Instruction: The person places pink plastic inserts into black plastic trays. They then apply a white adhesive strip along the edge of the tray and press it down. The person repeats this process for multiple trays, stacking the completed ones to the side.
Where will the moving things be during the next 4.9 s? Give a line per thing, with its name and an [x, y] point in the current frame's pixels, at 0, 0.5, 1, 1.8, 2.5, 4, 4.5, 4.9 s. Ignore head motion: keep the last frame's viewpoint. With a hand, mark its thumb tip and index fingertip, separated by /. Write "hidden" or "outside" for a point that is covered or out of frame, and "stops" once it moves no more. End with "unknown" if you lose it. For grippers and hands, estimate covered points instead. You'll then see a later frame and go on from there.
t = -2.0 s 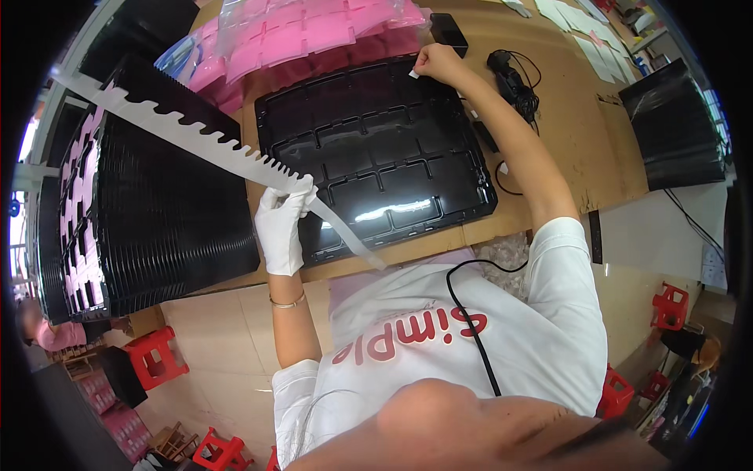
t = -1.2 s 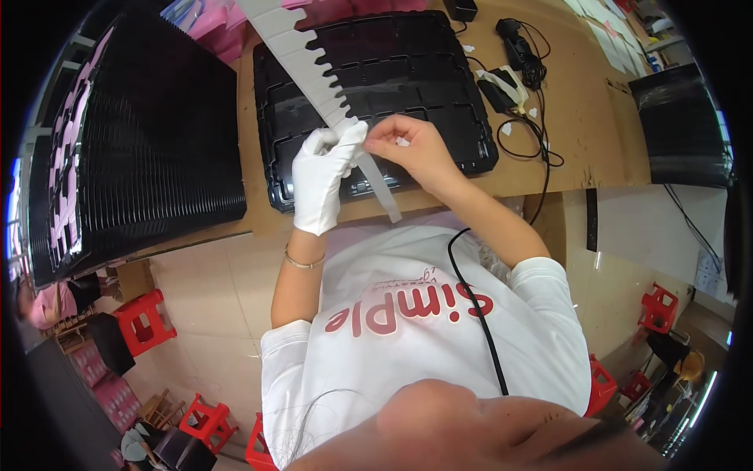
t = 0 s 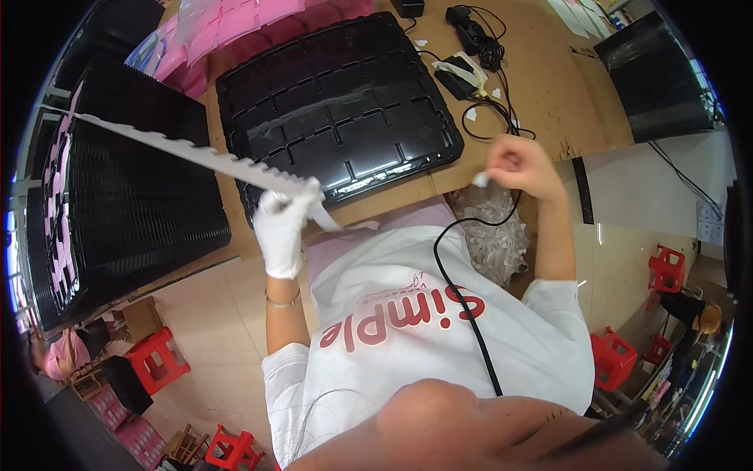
long white notched adhesive strip: [224, 165] [184, 147] [185, 110] stops
black plastic tray: [335, 115] [335, 115] [335, 115] [335, 115] [335, 115] [335, 115] [331, 108] [163, 115]
pink plastic insert: hidden hidden outside [260, 25] [325, 93] [333, 108] [328, 104] [159, 101]
left hand: [313, 187]/[305, 196] [360, 222]/[347, 215] [363, 217]/[353, 210] [206, 108]/[221, 97] [262, 179]/[259, 209] [274, 213]/[271, 199] [247, 182]/[245, 190] unknown
right hand: [490, 172]/[493, 168] [544, 225]/[550, 224] [297, 8]/outside [300, 30]/[306, 10] [429, 117]/[436, 97] [445, 159]/[429, 137] [449, 134]/[449, 100] [515, 139]/[516, 86]

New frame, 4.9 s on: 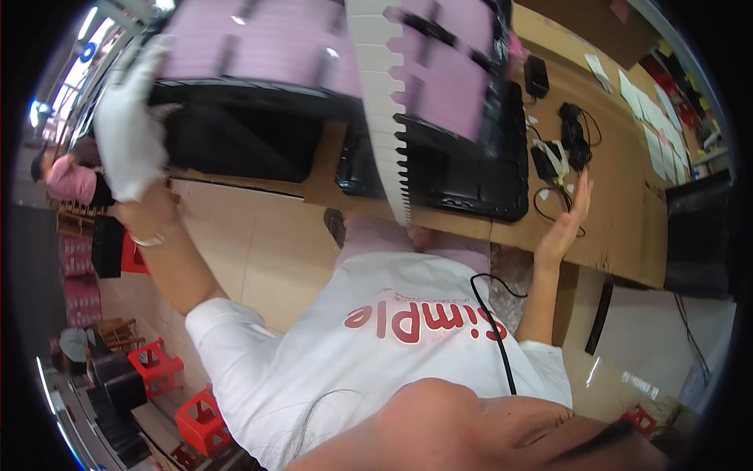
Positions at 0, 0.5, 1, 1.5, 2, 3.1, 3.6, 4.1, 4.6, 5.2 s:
long white notched adhesive strip: [382, 112] [382, 112] [382, 112] [382, 112] [332, 126] [330, 124] [330, 122] [356, 114] [339, 124] [356, 140]
black plastic tray: [329, 53] [189, 52] [179, 59] stops
pink plastic insert: [329, 41] [186, 50] [178, 58] stops
left hand: [158, 80]/[167, 28] [104, 119]/[108, 119] [194, 95]/[202, 71] [212, 92]/[202, 69] [357, 148]/[360, 152] [307, 139]/[317, 140] [342, 159]/[346, 162] [351, 163]/[353, 166] [331, 150]/[337, 157] [329, 165]/[336, 172]
right hand: [568, 213]/[583, 176] [551, 204]/[560, 179] [541, 200]/[550, 170] [510, 187]/[512, 158] [396, 218]/[399, 199] [395, 220]/[400, 213] [392, 85]/[395, 83] [389, 76]/[393, 73] [400, 163]/[394, 168] [356, 210]/[357, 192]

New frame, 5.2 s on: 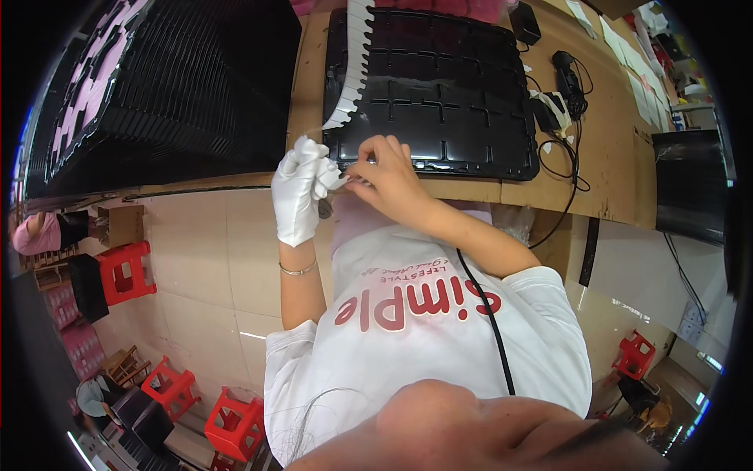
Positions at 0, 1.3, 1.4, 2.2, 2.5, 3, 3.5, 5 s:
long white notched adhesive strip: [345, 108] [338, 105] [339, 106] [344, 104] [349, 104] [366, 84] [381, 64] [486, 51]
left hand: [315, 145]/[323, 151] [306, 154]/[312, 162] [305, 154]/[312, 162] [309, 151]/[315, 160] [321, 148]/[326, 155] [344, 137]/[344, 146] [368, 116]/[371, 125] [488, 131]/[494, 133]
right hand: [352, 190]/[351, 169] [358, 138]/[363, 131] [361, 143]/[363, 136] [372, 155]/[374, 154] [368, 174]/[365, 168] [449, 91]/[452, 89] [544, 61]/[545, 67] [523, 180]/[515, 163]

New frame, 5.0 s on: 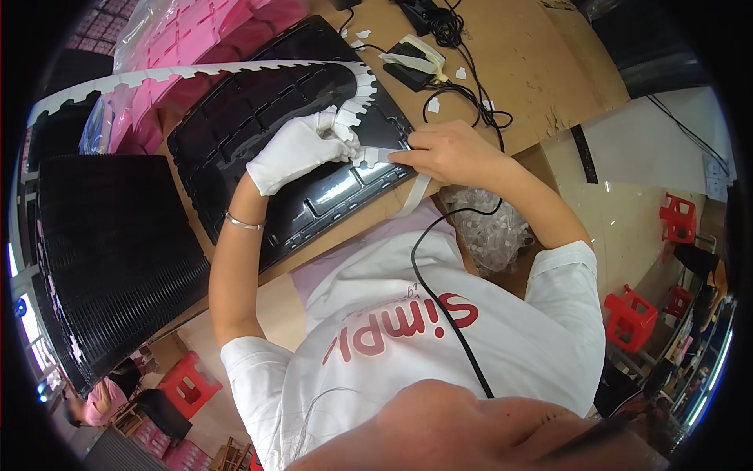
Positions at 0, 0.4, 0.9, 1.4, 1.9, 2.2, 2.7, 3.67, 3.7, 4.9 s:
long white notched adhesive strip: [294, 65] [307, 63] [254, 97] [259, 81] [198, 169] [170, 199] [151, 222] [146, 185] [144, 187] [152, 242]
left hand: [345, 146]/[353, 143] [361, 148]/[362, 139] [349, 135]/[354, 123] [340, 122]/[344, 110] [310, 247]/[310, 230] [274, 213]/[273, 206] [278, 200]/[277, 190] [282, 211]/[280, 203] [282, 213]/[281, 205] [275, 299]/[270, 304]
right hand: [420, 164]/[395, 156] [404, 178]/[398, 158] [407, 172]/[400, 161] [386, 141]/[390, 133] [331, 114]/[342, 103] [479, 179]/[469, 163] [328, 221]/[326, 218] [330, 50]/[335, 48] [335, 52]/[340, 52] [219, 48]/[215, 42]

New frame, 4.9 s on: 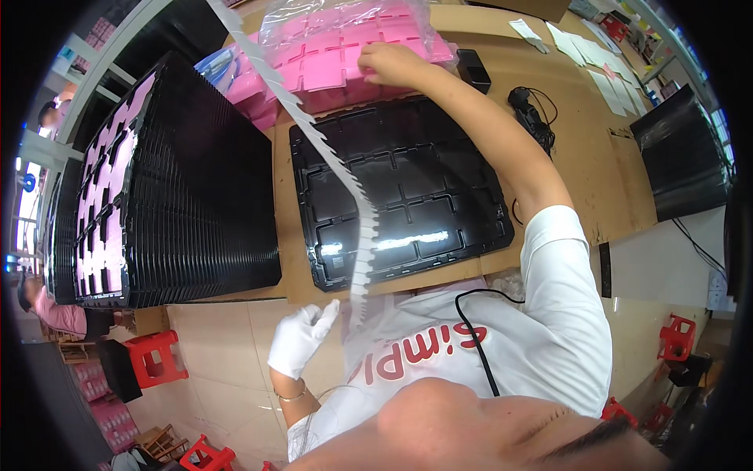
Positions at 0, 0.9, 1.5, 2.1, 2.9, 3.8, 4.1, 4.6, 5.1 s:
pink plastic insert: [341, 57] [324, 68] [374, 132] [398, 187] stops
left hand: [338, 316]/[326, 320] [269, 134]/[289, 129] [296, 176]/[297, 187] [329, 248]/[319, 275] [299, 206]/[288, 210] [320, 131]/[311, 127] [307, 119]/[298, 117] [297, 138]/[279, 130] [330, 152]/[318, 134]
right hand: [369, 76]/[368, 69] [364, 75]/[370, 50] [464, 139]/[467, 142] [492, 212]/[500, 216] [485, 206]/[499, 211] [365, 133]/[361, 122] [361, 126]/[361, 116] [438, 83]/[439, 66] [440, 128]/[438, 110]

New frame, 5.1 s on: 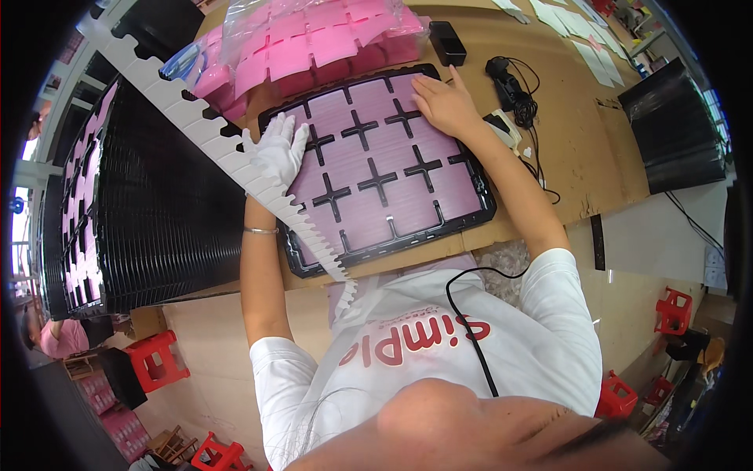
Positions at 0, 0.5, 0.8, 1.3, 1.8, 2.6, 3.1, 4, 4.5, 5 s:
long white notched adhesive strip: [235, 162] [235, 162] [235, 162] [235, 162] [235, 162] [235, 162] [235, 162] [299, 187] [246, 205] [285, 181]
black plastic tray: [372, 165] [372, 165] [372, 165] [372, 165] [327, 168] [93, 179] [79, 233] stops
pink plastic insert: [372, 162] [372, 162] [372, 162] [372, 162] [326, 163] [90, 179] [77, 233] stops
left hand: [302, 134]/[289, 117] [300, 146]/[284, 125] [327, 269]/[325, 244] [298, 243]/[270, 233] [225, 253]/[181, 232] [54, 272]/[47, 274] [117, 242]/[96, 214] [298, 236]/[302, 232] [279, 230]/[284, 225] [308, 230]/[313, 231]
right hand: [415, 101]/[413, 84] [428, 96]/[427, 77] [471, 220]/[459, 198] [470, 198]/[461, 171] [510, 206]/[510, 157] [496, 203]/[495, 164] [463, 214]/[455, 176] [360, 260]/[359, 251] [360, 269]/[357, 265] [295, 121]/[296, 116]

